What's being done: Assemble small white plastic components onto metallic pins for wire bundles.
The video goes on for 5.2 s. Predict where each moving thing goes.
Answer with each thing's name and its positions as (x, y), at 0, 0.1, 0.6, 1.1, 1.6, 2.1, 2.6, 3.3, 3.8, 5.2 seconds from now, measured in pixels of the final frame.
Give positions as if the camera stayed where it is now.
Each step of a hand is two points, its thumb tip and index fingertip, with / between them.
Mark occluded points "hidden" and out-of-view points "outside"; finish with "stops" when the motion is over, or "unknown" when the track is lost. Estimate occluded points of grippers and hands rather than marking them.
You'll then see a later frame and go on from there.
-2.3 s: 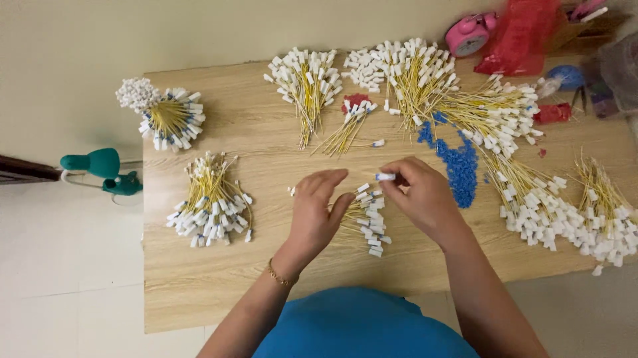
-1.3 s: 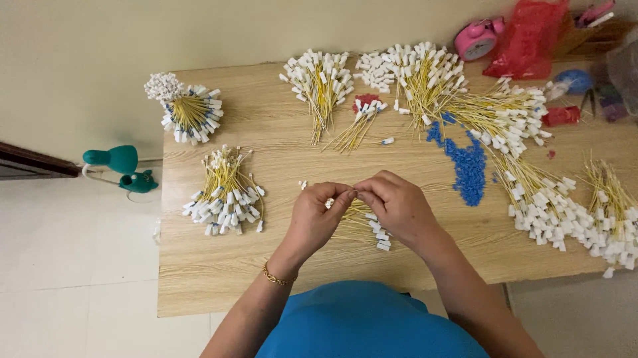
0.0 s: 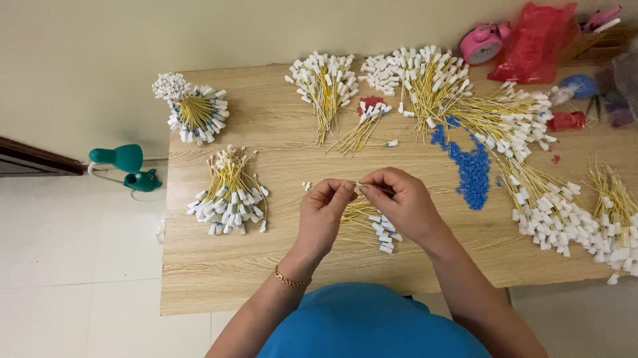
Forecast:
yellow wire with white and blue end: (360, 185) (360, 184) (360, 185) (357, 188) (360, 186) (359, 189) (362, 207) (368, 204) (364, 196) (367, 197)
small white plastic connector: hidden hidden hidden hidden hidden hidden (306, 182) (306, 189) (348, 191) (360, 196)
left hand: (348, 187)/(354, 190) (347, 186)/(355, 189) (347, 188)/(353, 184) (348, 188)/(349, 189) (348, 190)/(353, 186) (348, 190)/(353, 190) (351, 205)/(357, 209) (305, 191)/(305, 189) (340, 191)/(349, 186) (353, 197)/(360, 197)
right hand: (364, 190)/(363, 185) (366, 189)/(364, 187) (367, 189)/(366, 191) (364, 193)/(364, 193) (367, 189)/(366, 190) (364, 192)/(365, 195) (365, 207)/(366, 208) (370, 207)/(372, 210) (369, 202)/(371, 203) (371, 201)/(373, 202)

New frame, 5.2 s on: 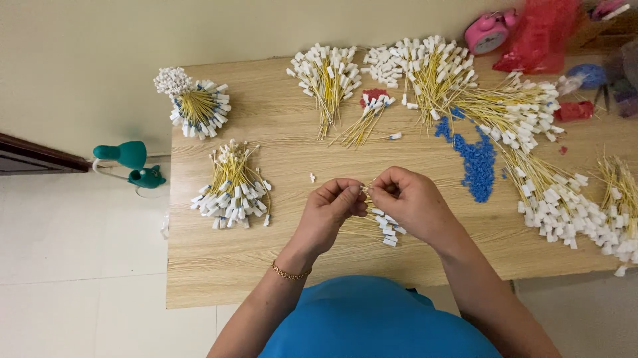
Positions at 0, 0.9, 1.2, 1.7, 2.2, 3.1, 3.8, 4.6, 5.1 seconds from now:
yellow wire with white and blue end: (368, 188) (366, 187) (368, 187) (368, 191) (368, 190) (356, 202) hidden hidden hidden
yellow wire with white and blue end: (377, 139) (377, 139) (377, 139) (377, 139) (377, 139) (377, 139) (381, 159) (362, 191) (352, 183)
left hand: (354, 188)/(361, 188) (352, 187)/(361, 188) (349, 187)/(357, 181) (352, 191)/(361, 186) (356, 192)/(363, 186) (340, 208)/(344, 206) (346, 194)/(343, 183) (350, 190)/(349, 187) (340, 183)/(347, 178)
right hand: (372, 193)/(374, 193) (373, 191)/(373, 193) (372, 192)/(374, 193) (373, 195)/(375, 197) (370, 196)/(375, 197) (366, 186)/(369, 187) (395, 174)/(398, 167) (379, 189)/(381, 171) (368, 185)/(370, 185)

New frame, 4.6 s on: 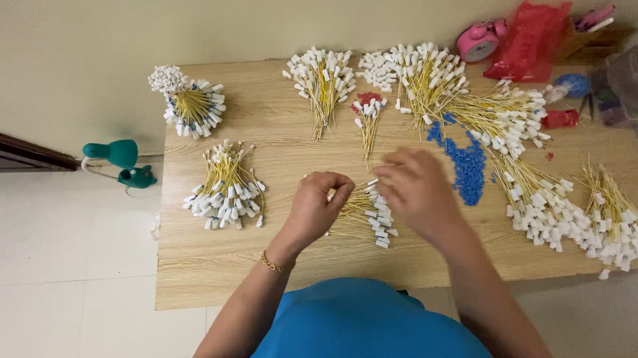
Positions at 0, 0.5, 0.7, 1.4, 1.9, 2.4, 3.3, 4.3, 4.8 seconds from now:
yellow wire with white and blue end: (365, 183) (354, 176) (357, 178) (359, 180) (355, 189) (360, 194) (359, 184) (374, 195) (373, 191)
small white plastic connector: hidden hidden hidden hidden (310, 177) (309, 185) (345, 179) (355, 191) (361, 192)
left hand: (350, 187)/(348, 185) (340, 180)/(347, 177) (344, 183)/(348, 180) (344, 183)/(350, 181) (349, 193)/(352, 196) (313, 186)/(302, 182) (336, 179)/(342, 172) (345, 192)/(353, 184) (353, 196)/(358, 190)
right hand: (378, 187)/(380, 169) (367, 183)/(369, 183) (368, 185)/(370, 185) (369, 187)/(369, 189) (364, 195)/(367, 195) (366, 205)/(370, 210) (366, 190)/(367, 194) (372, 196)/(378, 194) (371, 199)/(376, 196)

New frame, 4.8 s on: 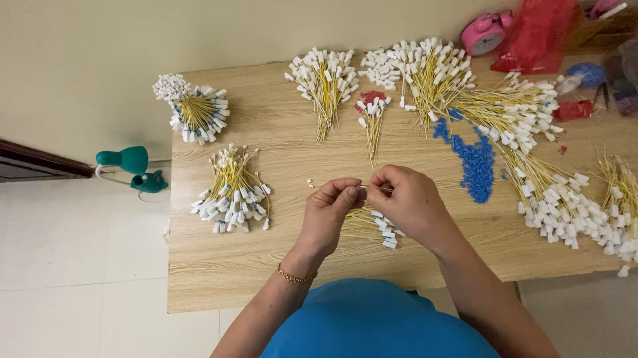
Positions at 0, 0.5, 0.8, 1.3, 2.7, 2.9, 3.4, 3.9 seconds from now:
yellow wire with white and blue end: (366, 187) (361, 190) (359, 191) (355, 198) hidden hidden hidden hidden
yellow wire with white and blue end: hidden hidden hidden hidden hidden (357, 147) (373, 131) (388, 180)
small bunch of yellow wires with white ends: (374, 125) (374, 125) (374, 125) (372, 131) (357, 157) stops
left hand: (352, 190)/(358, 185) (350, 190)/(356, 187) (349, 191)/(353, 189) (333, 211)/(333, 204) (317, 209)/(318, 203) (315, 209)/(316, 202) (337, 163)/(327, 144) (358, 189)/(358, 186)
right hand: (369, 193)/(374, 190) (364, 192)/(367, 195) (361, 192)/(364, 195) (367, 155)/(380, 161) (371, 127)/(364, 122) (368, 133)/(361, 129) (394, 123)/(397, 118) (422, 182)/(425, 166)

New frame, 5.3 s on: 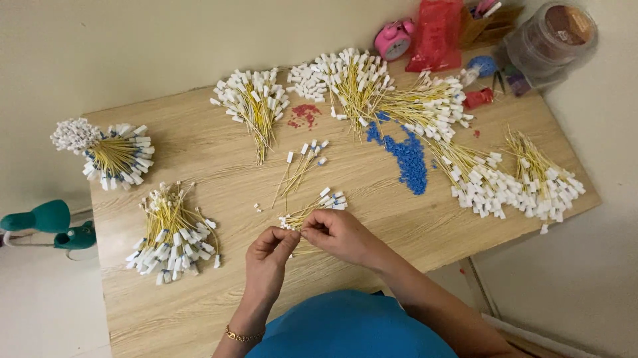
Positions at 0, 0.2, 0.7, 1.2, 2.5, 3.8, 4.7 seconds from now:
yellow wire with white and blue end: (301, 232) (303, 225) (318, 229) (317, 227) (305, 218) (305, 218) (305, 231)
yellow wire with white and blue end: (306, 173) (306, 173) (306, 173) (306, 173) (306, 173) (306, 173) (306, 187)
small white plastic connector: (256, 205) (256, 205) (256, 205) hidden (297, 219) (301, 217) (283, 238)
left hand: (294, 236)/(296, 239) (293, 237)/(295, 231) (259, 230)/(250, 221) (261, 216)/(258, 218) (290, 223)/(294, 215) (292, 222)/(297, 213) (282, 247)/(282, 242)
right hand: (304, 235)/(309, 235) (309, 230)/(310, 228) (319, 229)/(324, 233) (319, 228)/(323, 231) (309, 221)/(315, 223) (307, 220)/(313, 220) (326, 177)/(323, 171)

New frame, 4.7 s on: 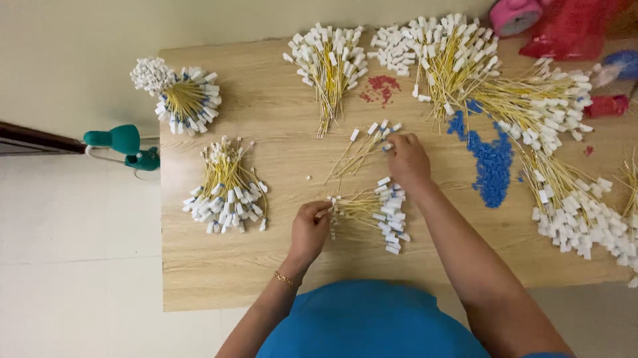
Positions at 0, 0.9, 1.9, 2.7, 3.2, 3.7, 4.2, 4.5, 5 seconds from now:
yellow wire with white and blue end: (370, 156) (403, 175) (368, 185) (365, 196) (364, 190) (364, 189) (368, 190) stops
small white plastic connector: (308, 177) (308, 177) (308, 177) (308, 177) (326, 182) (344, 188) (363, 193) stops
left hand: (329, 211)/(330, 206) (367, 193)/(370, 187) (356, 192)/(361, 188) (354, 198)/(357, 200) (312, 175)/(309, 171) (347, 191)/(353, 184) (355, 195)/(362, 192) (349, 191)/(359, 183) (350, 190)/(360, 183)
right hand: (392, 149)/(391, 142) (433, 177)/(438, 168) (377, 193)/(377, 187) (370, 201)/(371, 199) (368, 192)/(370, 196) (370, 191)/(370, 194) (375, 195)/(375, 198) (379, 193)/(382, 196) (378, 194)/(384, 202)

